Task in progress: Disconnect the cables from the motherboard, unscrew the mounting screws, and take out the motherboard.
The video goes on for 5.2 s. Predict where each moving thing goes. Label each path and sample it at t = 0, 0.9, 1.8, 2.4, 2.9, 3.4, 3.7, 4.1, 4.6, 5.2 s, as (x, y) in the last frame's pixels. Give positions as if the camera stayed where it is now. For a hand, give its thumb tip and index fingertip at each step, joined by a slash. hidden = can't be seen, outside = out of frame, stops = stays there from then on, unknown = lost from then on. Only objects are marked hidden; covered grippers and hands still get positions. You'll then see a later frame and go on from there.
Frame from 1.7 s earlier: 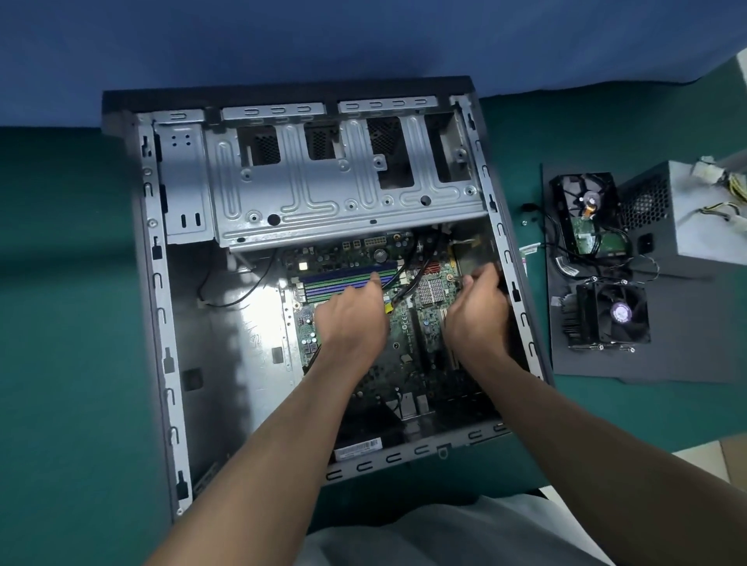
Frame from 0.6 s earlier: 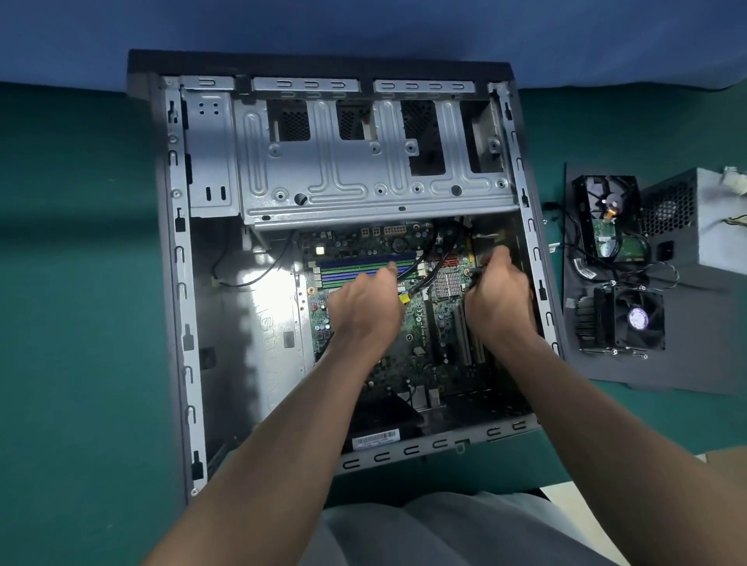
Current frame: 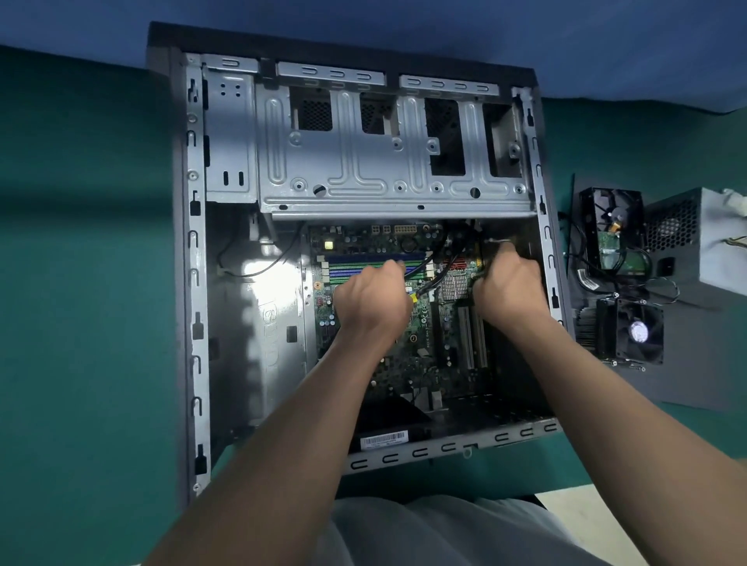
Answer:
small silver screwdriver: hidden hidden hidden hidden (485, 276) (489, 287) (483, 296) (483, 294) (527, 255) (578, 218)
left hand: (386, 281)/(396, 260) (384, 281)/(396, 267) (385, 282)/(396, 268) (384, 280)/(398, 267) (384, 278)/(398, 264) (388, 277)/(399, 263) (389, 277)/(399, 259) (388, 277)/(398, 253) (400, 271)/(397, 252) (458, 276)/(460, 281)
right hand: (497, 273)/(509, 253) (490, 276)/(495, 274) (487, 275)/(496, 267) (488, 285)/(494, 266) (492, 264)/(489, 276) (490, 296)/(499, 286) (487, 301)/(486, 290) (487, 297)/(487, 289) (538, 266)/(532, 254) (581, 238)/(583, 220)

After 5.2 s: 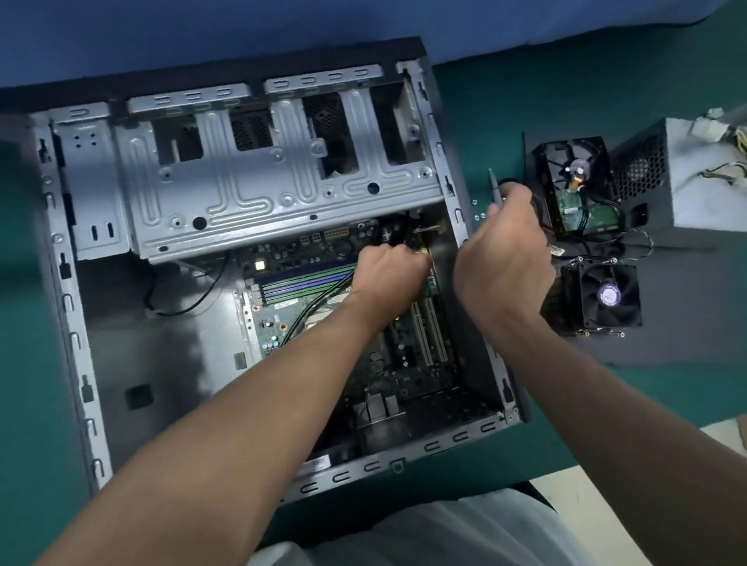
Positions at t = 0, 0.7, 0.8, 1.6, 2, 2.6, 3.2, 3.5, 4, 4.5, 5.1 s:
small silver screwdriver: (496, 190) (490, 187) (489, 185) (548, 222) (584, 302) (579, 289) (441, 293) (296, 373) (263, 400) hidden hidden
left hand: (402, 270)/(407, 274) (407, 265)/(412, 266) (419, 256)/(413, 260) (468, 256)/(474, 289) (536, 287)/(533, 284) (490, 300)/(491, 313) (311, 386)/(300, 352) (174, 407)/(110, 357) (160, 411)/(59, 366) stops
right hand: (501, 213)/(505, 191) (489, 217)/(498, 190) (490, 218)/(499, 189) (552, 231)/(541, 215) (591, 313)/(579, 299) (585, 299)/(572, 281) (428, 294)/(423, 287) (280, 384)/(285, 378) (259, 414)/(268, 412) (257, 403)/(279, 404) (238, 411)/(269, 410)

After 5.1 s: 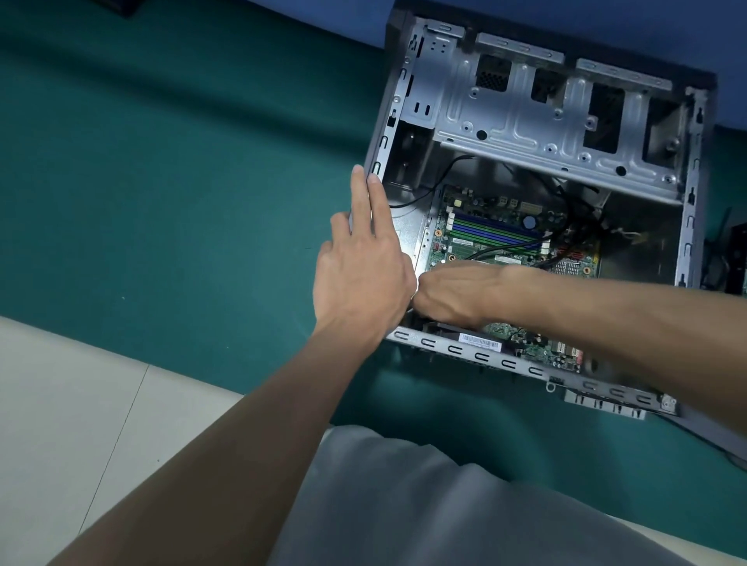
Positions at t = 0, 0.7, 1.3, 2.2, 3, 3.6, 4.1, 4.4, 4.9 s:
right hand: (419, 289)/(432, 304) (408, 285)/(434, 295) (418, 297)/(419, 289) (417, 289)/(452, 300) (422, 282)/(454, 302) (417, 293)/(436, 291) (413, 283)/(433, 287) (410, 287)/(428, 287) (431, 226)/(440, 243)

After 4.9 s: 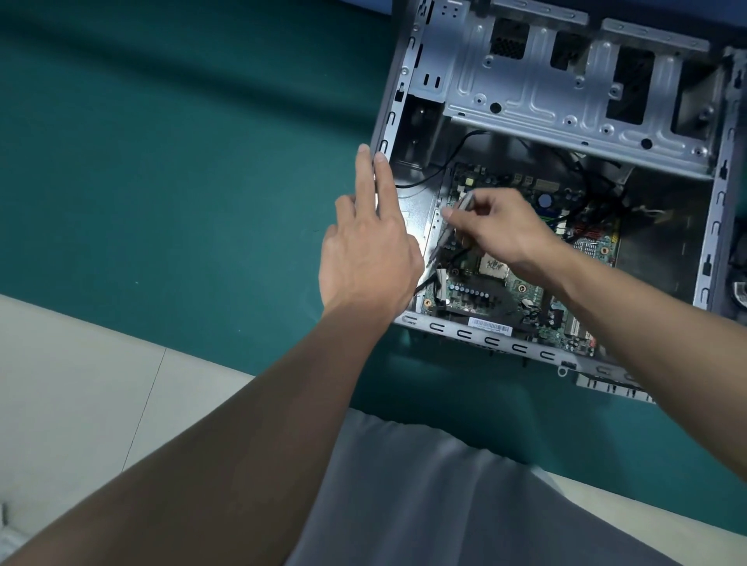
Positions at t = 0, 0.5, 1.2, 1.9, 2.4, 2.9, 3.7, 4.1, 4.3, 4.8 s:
small silver screwdriver: (448, 231) hidden hidden hidden (684, 231) (691, 321) (723, 312) outside (666, 363) (495, 383)
left hand: (396, 232)/(371, 156) (396, 232)/(371, 158) (394, 232)/(371, 157) (396, 230)/(373, 155) (472, 247)/(447, 186) (610, 293)/(581, 302) (616, 295)/(586, 304) (538, 345)/(536, 327) (436, 361)/(430, 329) (440, 350)/(452, 354)
right hand: (441, 207)/(450, 224) (422, 276)/(430, 268) (420, 278)/(435, 278) (425, 267)/(432, 271) (641, 234)/(643, 244) (682, 324)/(673, 334) (711, 265)/(714, 274) (735, 283)/(696, 330) (656, 348)/(599, 345) (518, 393)/(519, 392)

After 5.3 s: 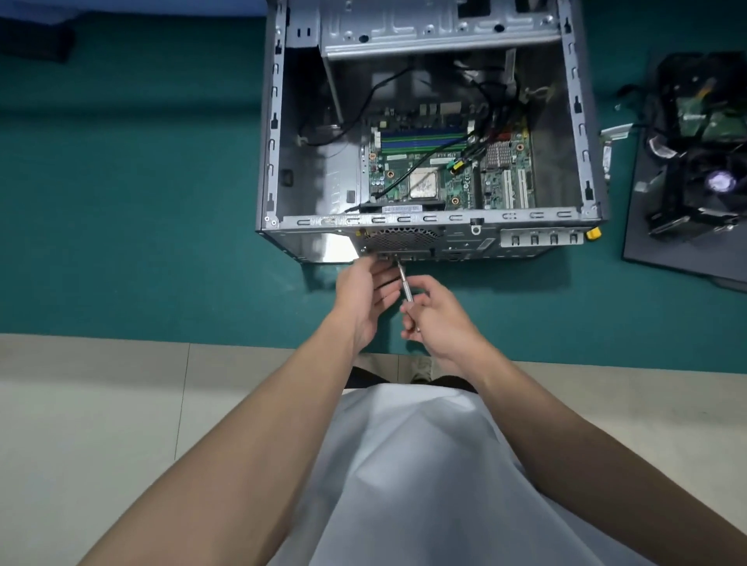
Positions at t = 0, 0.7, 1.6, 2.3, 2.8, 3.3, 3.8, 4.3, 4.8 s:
small silver screwdriver: (405, 284) (399, 290) (393, 298) (396, 293) (392, 292) (396, 291) (397, 289) (399, 285) (396, 292)
left hand: (378, 259)/(396, 262) (395, 274)/(399, 265) (397, 264)/(398, 269) (401, 265)/(404, 262) (403, 269)/(400, 267) (409, 269)/(398, 269) (407, 275)/(397, 276) (402, 273)/(401, 275) (397, 273)/(401, 273)
right hand: (409, 307)/(397, 287) (397, 288)/(390, 285) (390, 284)/(380, 291) (389, 311)/(391, 309) (389, 310)/(389, 314) (386, 316)/(389, 313) (387, 317)/(397, 310) (393, 311)/(393, 308) (390, 314)/(386, 306)

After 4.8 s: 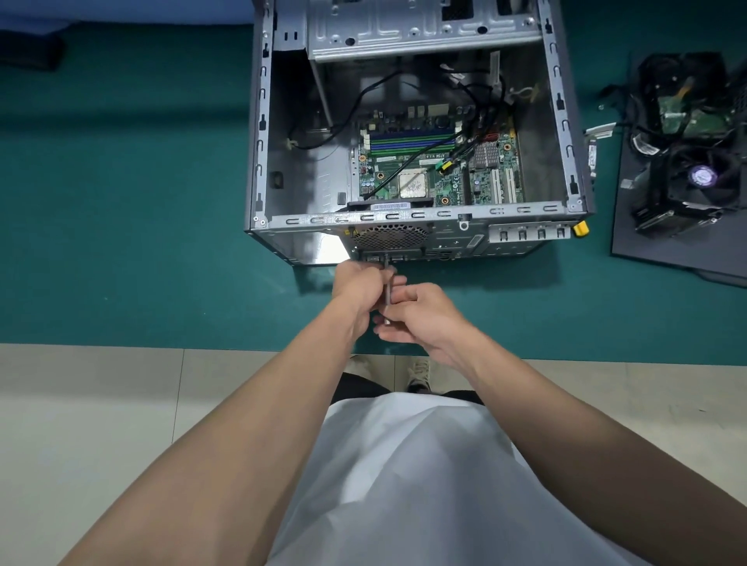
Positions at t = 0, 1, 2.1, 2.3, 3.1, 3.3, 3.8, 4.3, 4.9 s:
small silver screwdriver: (388, 292) (392, 291) (453, 102) (384, 135) (371, 210) (370, 206) (410, 139) (404, 142) (400, 147)
black cable with port connector: (411, 161) (411, 161) (411, 161) (411, 161) (426, 137) (427, 142) (384, 122) (369, 118) (354, 123)
left hand: (388, 274)/(392, 273) (390, 270)/(395, 270) (346, 167)/(332, 194) (344, 173)/(335, 200) (339, 170)/(331, 201) (337, 169)/(331, 202) (344, 173)/(345, 185) (355, 142)/(353, 149) (353, 141)/(343, 156)
right hand: (382, 314)/(378, 306) (386, 305)/(377, 302) (416, 142)/(417, 161) (369, 169)/(367, 177) (380, 212)/(389, 217) (370, 218)/(385, 217) (383, 148)/(384, 158) (376, 150)/(378, 150) (371, 156)/(374, 159)

